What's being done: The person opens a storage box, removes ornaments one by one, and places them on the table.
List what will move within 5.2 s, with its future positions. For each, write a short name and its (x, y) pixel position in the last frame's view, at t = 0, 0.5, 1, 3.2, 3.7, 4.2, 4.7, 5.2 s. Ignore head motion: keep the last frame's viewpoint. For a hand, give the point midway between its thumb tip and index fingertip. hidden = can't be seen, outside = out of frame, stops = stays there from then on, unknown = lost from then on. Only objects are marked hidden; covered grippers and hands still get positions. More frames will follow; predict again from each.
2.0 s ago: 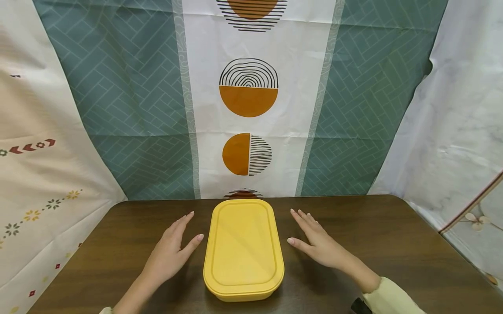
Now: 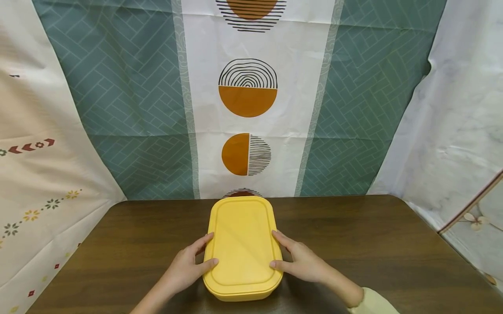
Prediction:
yellow plastic lid: (243, 243) (242, 238) (236, 239) (148, 267) (150, 263) stops
left hand: (214, 248) (211, 247) (202, 247) unknown
right hand: (268, 246) (269, 243) (264, 237) (169, 283) (170, 289) (169, 295) (179, 291) (218, 261)

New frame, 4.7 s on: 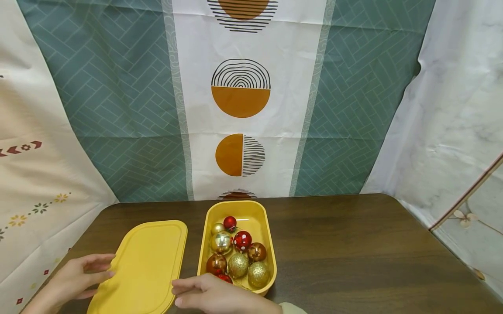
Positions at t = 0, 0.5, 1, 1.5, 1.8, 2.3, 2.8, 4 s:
gold glitter ball ornament: (238, 265) (238, 265) (238, 265) (238, 265) (238, 265) (238, 265) (242, 259) (321, 221)
left hand: (112, 266) (142, 256) (183, 252) (203, 250) (207, 253) stops
right hand: (172, 294) (212, 263) (230, 254) (232, 259) (232, 261) (233, 263) (237, 257) (324, 220)

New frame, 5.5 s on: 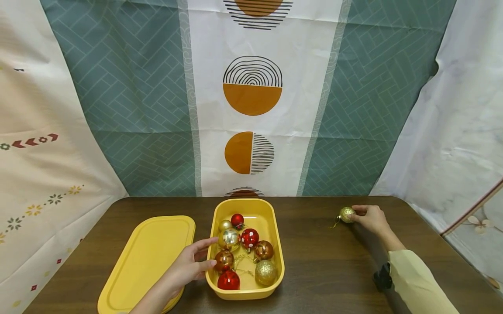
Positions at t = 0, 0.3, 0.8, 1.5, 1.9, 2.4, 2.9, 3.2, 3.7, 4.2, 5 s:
shiny red ball ornament: (228, 280) (228, 280) (228, 280) (228, 280) (228, 280) (228, 280) (228, 281) (228, 280) (230, 279) (242, 264) (288, 225)
right hand: (348, 213) (351, 209) (332, 209) (266, 231) (238, 258) (226, 278) (226, 282) (226, 282) (227, 280) (240, 264) (288, 225)

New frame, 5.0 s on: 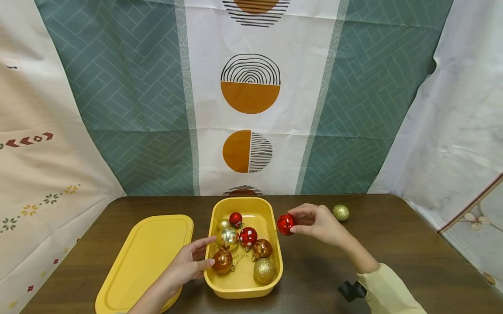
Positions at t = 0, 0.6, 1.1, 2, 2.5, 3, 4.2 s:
shiny red ball ornament: (287, 224) (315, 206) (316, 209) (315, 211) (318, 203) stops
right hand: (286, 223) (317, 205) (317, 209) (318, 210) (316, 211) (288, 226) (259, 271)

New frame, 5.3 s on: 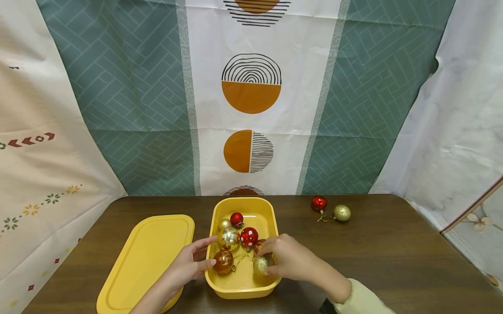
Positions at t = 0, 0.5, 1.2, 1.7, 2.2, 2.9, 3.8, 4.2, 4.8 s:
gold glitter ball ornament: (263, 265) (280, 236) (321, 216) (324, 216) (325, 217) (314, 213) stops
right hand: (260, 264) (282, 236) (321, 215) (325, 214) (325, 215) (325, 215) (277, 235) (260, 245) (258, 250)

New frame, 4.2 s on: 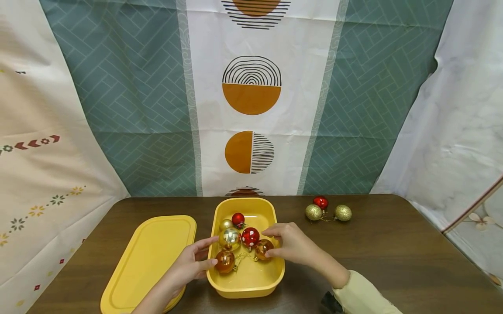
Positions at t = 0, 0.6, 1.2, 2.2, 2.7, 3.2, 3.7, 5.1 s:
shiny bronze ball ornament: (264, 249) (263, 250) (263, 249) (291, 230) (324, 223) (341, 224) (342, 225) (328, 218)
right hand: (261, 245) (259, 250) (259, 250) (290, 229) (323, 223) (341, 222) (342, 223) (339, 218)

